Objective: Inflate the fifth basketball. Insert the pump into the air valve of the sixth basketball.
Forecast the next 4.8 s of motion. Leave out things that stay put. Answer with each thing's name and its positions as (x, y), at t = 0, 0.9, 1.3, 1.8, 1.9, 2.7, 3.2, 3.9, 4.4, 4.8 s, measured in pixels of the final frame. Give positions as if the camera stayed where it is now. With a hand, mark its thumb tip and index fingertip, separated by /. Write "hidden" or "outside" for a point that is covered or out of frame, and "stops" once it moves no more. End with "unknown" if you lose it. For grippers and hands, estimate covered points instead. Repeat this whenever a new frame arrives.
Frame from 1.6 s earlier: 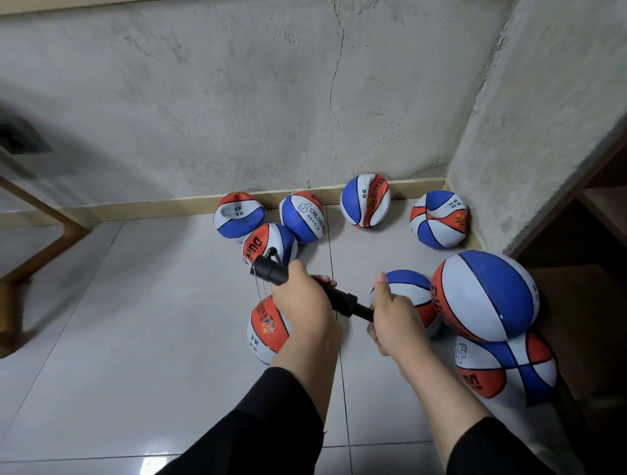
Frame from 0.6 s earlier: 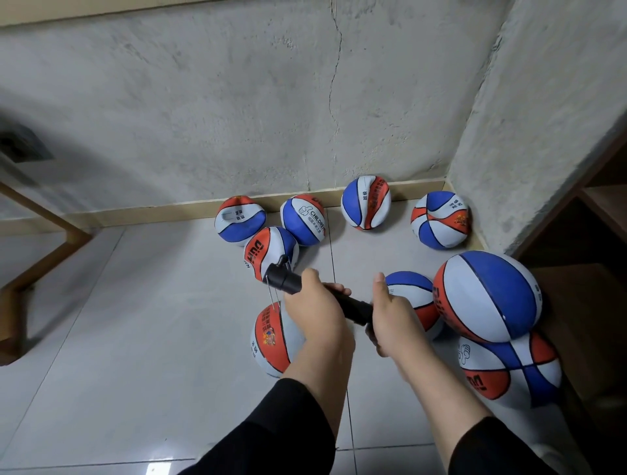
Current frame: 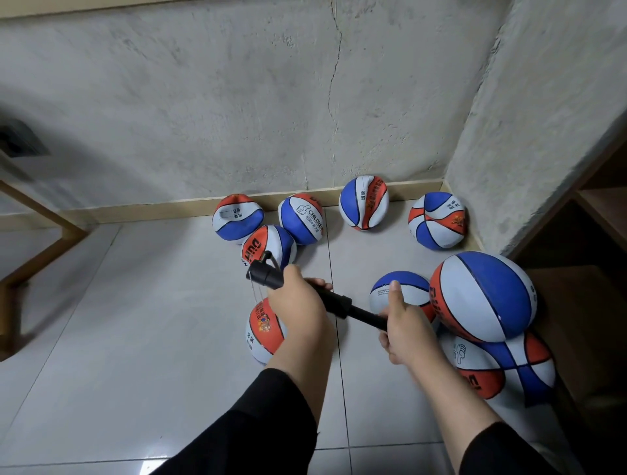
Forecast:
black hand pump: (306, 291) (303, 291) (314, 295) (299, 288) (310, 291) (297, 288) (309, 281) (348, 264) (359, 275) (351, 277)
red, white and blue basketball: (280, 331) (280, 331) (280, 331) (280, 331) (280, 331) (280, 331) (280, 331) (299, 318) (309, 305) (288, 298)
left hand: (295, 272)/(299, 273) (293, 272)/(295, 272) (307, 276)/(311, 275) (291, 269)/(298, 270) (303, 272)/(308, 273) (288, 268)/(296, 271) (305, 260)/(310, 266) (274, 286)/(284, 296) (323, 340)/(302, 285) (300, 308)/(269, 290)
right hand: (395, 283)/(374, 318) (398, 287)/(373, 320) (372, 275)/(352, 310) (395, 284)/(370, 316) (386, 282)/(364, 317) (401, 284)/(374, 314) (353, 270)/(345, 302) (356, 289)/(355, 294) (360, 301)/(360, 304) (337, 297)/(344, 303)

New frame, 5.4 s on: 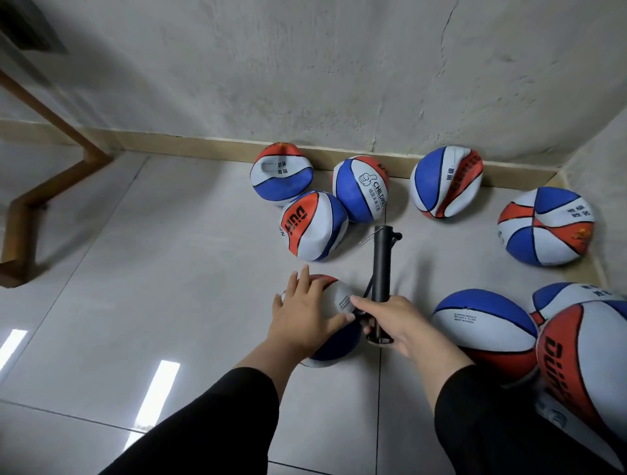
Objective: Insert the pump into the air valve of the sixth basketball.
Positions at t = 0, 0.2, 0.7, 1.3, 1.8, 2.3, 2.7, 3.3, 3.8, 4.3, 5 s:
black hand pump: (381, 281) (377, 291) (383, 303) (450, 305) (500, 252) (548, 212) (576, 213) outside outside outside outside
red, white and blue basketball: (321, 320) (318, 324) (319, 332) (319, 332) (334, 313) (391, 277) (433, 258) (460, 254) (470, 252) stops
red, white and blue basketball: (546, 226) (546, 226) (546, 226) (546, 226) (546, 226) (546, 226) (546, 226) (546, 226) (549, 225) (541, 221) (582, 154)
left hand: (350, 314)/(332, 277) (353, 336)/(331, 277) (349, 360)/(338, 288) (344, 322)/(288, 288) (340, 294)/(299, 290) (400, 269)/(373, 248) (452, 262)/(429, 225) (503, 224)/(489, 211) (561, 246)/(548, 217) (539, 234)/(545, 219) (584, 160)/(563, 151)
right hand: (350, 299)/(357, 311) (342, 310)/(348, 321) (354, 337)/(360, 343) (409, 332)/(409, 338) (455, 285)/(454, 292) (505, 244)/(505, 252) (536, 237)/(532, 246) (587, 202)/(585, 213) (626, 204)/outside outside outside

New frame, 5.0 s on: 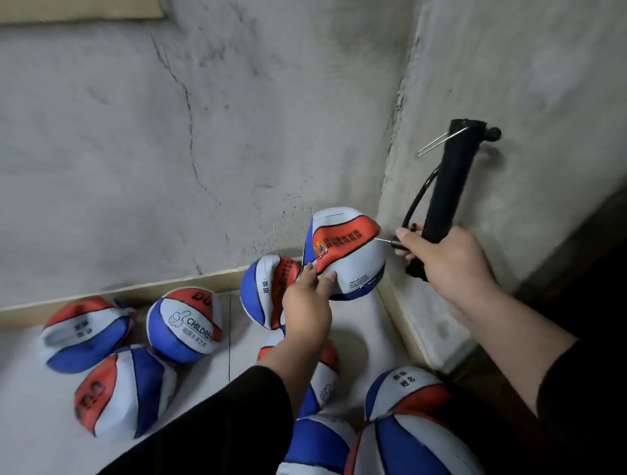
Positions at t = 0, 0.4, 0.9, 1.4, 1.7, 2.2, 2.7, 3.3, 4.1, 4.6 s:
black hand pump: (446, 196) (433, 163) hidden hidden hidden hidden hidden hidden hidden hidden
red, white and blue basketball: (344, 254) (224, 253) hidden hidden outside outside outside hidden outside hidden
left hand: (329, 271)/(321, 261) (167, 298)/(194, 296) unknown
right hand: (400, 230)/(404, 234) (324, 212)/(319, 218) unknown

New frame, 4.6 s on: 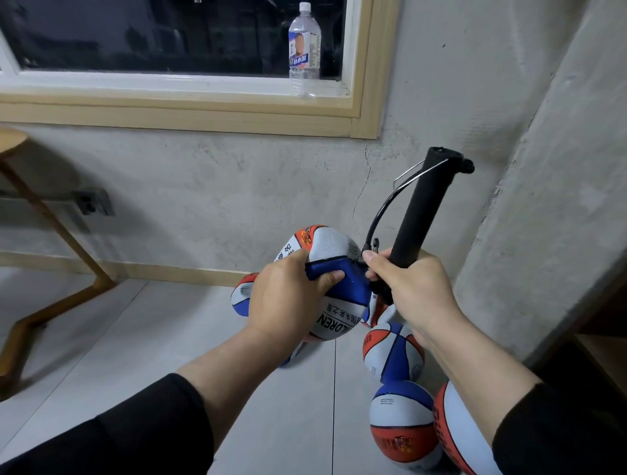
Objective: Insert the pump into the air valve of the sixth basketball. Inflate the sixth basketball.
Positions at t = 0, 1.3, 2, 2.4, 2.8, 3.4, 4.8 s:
black hand pump: (416, 221) (403, 290) (379, 312) (365, 354) (351, 358) (322, 379) (306, 378)
red, white and blue basketball: (320, 283) (309, 366) (292, 378) (299, 407) (301, 402) (300, 411) (300, 411)
left hand: (336, 264)/(304, 281) (326, 334)/(297, 341) (309, 345)/(291, 352) (307, 386)/(298, 380) (302, 385)/(297, 378) (333, 367)/(332, 379) (306, 355)/(310, 362)
right hand: (369, 253)/(373, 262) (376, 311)/(384, 324) (361, 312)/(365, 328) (363, 366)/(366, 380) (349, 368)/(353, 379) (371, 377)/(349, 401) (388, 393)/(367, 423)

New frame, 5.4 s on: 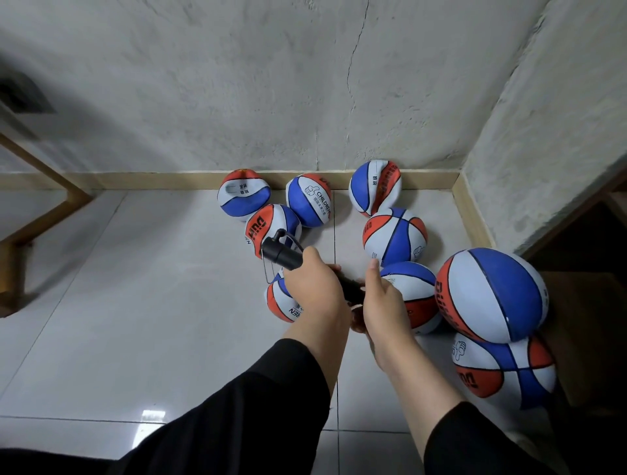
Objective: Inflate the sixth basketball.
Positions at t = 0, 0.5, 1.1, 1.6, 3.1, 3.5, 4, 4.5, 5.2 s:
black hand pump: (316, 272) (303, 261) (307, 262) (315, 275) (318, 268) (308, 258) (320, 264) (312, 266) (307, 261)
left hand: (315, 258)/(320, 260) (297, 242)/(304, 246) (305, 244)/(310, 250) (319, 260)/(325, 261) (319, 256)/(319, 257) (305, 240)/(309, 244) (323, 249)/(327, 253) (311, 252)/(315, 254) (306, 245)/(311, 248)
right hand: (370, 254)/(352, 285) (409, 269)/(381, 293) (396, 264)/(375, 297) (369, 251)/(357, 283) (386, 251)/(360, 274) (409, 256)/(378, 277) (380, 244)/(362, 267) (409, 255)/(381, 275) (414, 253)/(385, 273)

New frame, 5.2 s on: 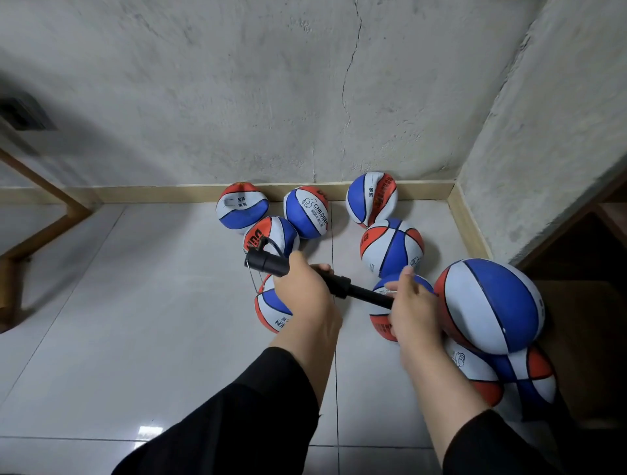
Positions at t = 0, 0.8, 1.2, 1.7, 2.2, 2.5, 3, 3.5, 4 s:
black hand pump: (304, 274) (307, 278) (319, 277) (311, 278) (311, 272) (309, 269) (299, 271) (311, 278) (301, 272)
left hand: (303, 258)/(308, 261) (303, 261)/(307, 264) (317, 261)/(323, 265) (308, 264)/(310, 265) (308, 255)/(314, 259) (307, 253)/(309, 256) (296, 254)/(303, 259) (312, 263)/(315, 266) (299, 256)/(303, 259)
right hand: (410, 265)/(381, 285) (408, 268)/(383, 287) (386, 254)/(356, 270) (405, 261)/(377, 281) (420, 259)/(386, 282) (392, 254)/(364, 268) (433, 267)/(400, 285) (373, 257)/(353, 270) (407, 266)/(381, 281)

